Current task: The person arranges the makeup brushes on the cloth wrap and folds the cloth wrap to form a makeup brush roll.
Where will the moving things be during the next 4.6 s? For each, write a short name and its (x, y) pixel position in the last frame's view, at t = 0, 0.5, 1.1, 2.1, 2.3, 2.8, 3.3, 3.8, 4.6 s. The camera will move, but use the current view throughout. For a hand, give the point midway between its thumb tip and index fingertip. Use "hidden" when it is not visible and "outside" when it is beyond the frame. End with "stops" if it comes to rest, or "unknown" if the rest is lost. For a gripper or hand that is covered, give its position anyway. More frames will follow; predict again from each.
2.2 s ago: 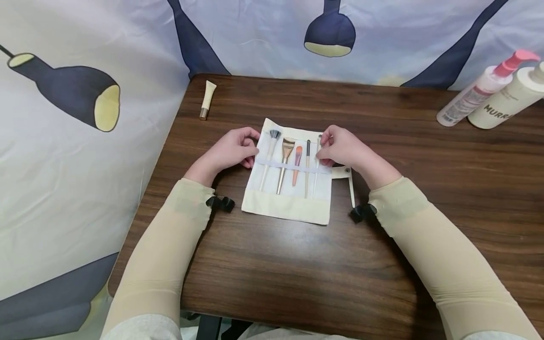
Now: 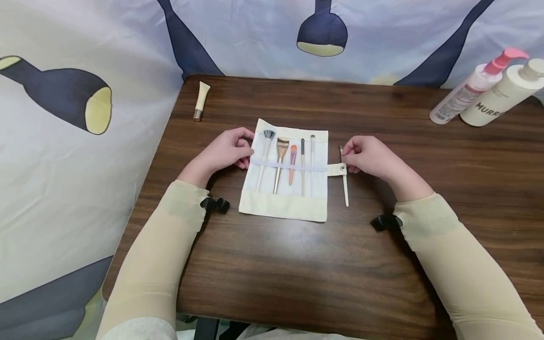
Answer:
white-handled makeup brush with brown tip: (344, 178) (339, 179) (347, 176) (358, 173) (362, 173) (364, 171) (352, 163) (337, 157) (329, 143)
right hand: (337, 157) (336, 162) (337, 162) (346, 157) (350, 157) (352, 153) (342, 146) (332, 140) (329, 130)

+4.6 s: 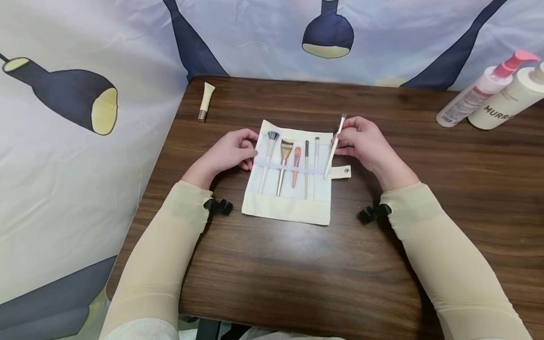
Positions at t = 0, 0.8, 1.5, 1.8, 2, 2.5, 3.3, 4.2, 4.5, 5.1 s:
white-handled makeup brush with brown tip: (334, 145) (334, 144) (330, 151) (329, 157) (327, 163) (328, 164) (329, 167) (327, 171) (327, 172) (330, 175)
right hand: (334, 132) (333, 128) (328, 132) (325, 139) (323, 144) (321, 147) (321, 144) (319, 149) (319, 150) (322, 154)

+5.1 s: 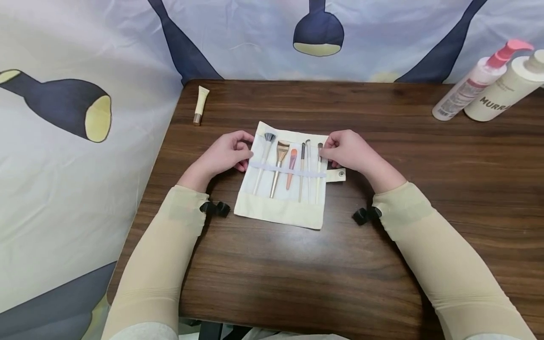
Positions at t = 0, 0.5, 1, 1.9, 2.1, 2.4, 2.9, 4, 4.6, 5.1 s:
cream cloth brush wrap: (284, 178) (284, 177) (284, 177) (291, 178) (301, 180) (315, 184) (335, 191) (343, 187) (344, 184) (338, 182)
white-handled makeup brush with brown tip: (319, 173) (318, 173) (334, 155) stops
left hand: (248, 147) (248, 148) (247, 147) (249, 156) (255, 163) (262, 181) (287, 207) (322, 227) (306, 205) (295, 195)
right hand: (317, 153) (317, 155) (321, 165) (332, 172) (337, 165) (340, 155) (341, 145) (330, 143) (352, 174) (358, 213)

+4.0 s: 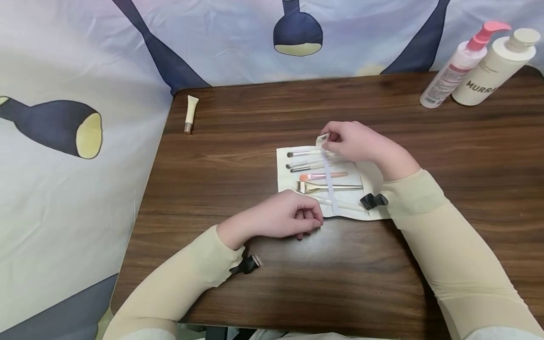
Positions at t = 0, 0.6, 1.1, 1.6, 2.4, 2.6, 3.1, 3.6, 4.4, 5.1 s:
cream cloth brush wrap: (332, 183) (331, 181) (326, 179) (326, 173) (326, 171) (327, 170) (327, 169) (326, 169) stops
left hand: (312, 224) (295, 204) (284, 195) (280, 181) (279, 168) (295, 178) (307, 206) (307, 205) (303, 199) (297, 196)
right hand: (316, 140) (339, 169) (347, 208) (359, 190) (357, 175) (357, 173) (354, 170) (364, 171) (347, 183) (353, 178)

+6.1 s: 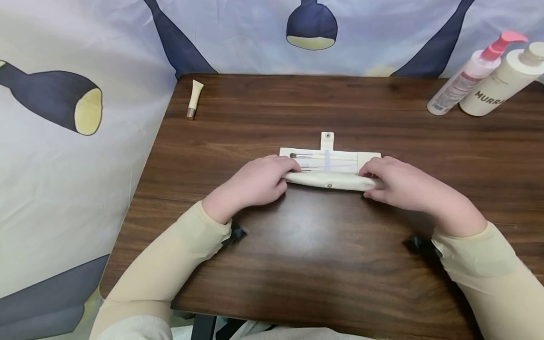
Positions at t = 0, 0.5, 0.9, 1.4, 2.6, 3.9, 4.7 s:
cream cloth brush wrap: (330, 173) (332, 186) stops
left hand: (284, 176) (284, 176) (285, 174) (304, 193) (304, 211) (303, 212) unknown
right hand: (356, 186) (356, 189) (356, 183) (357, 182) (351, 189) (322, 164) (322, 178)

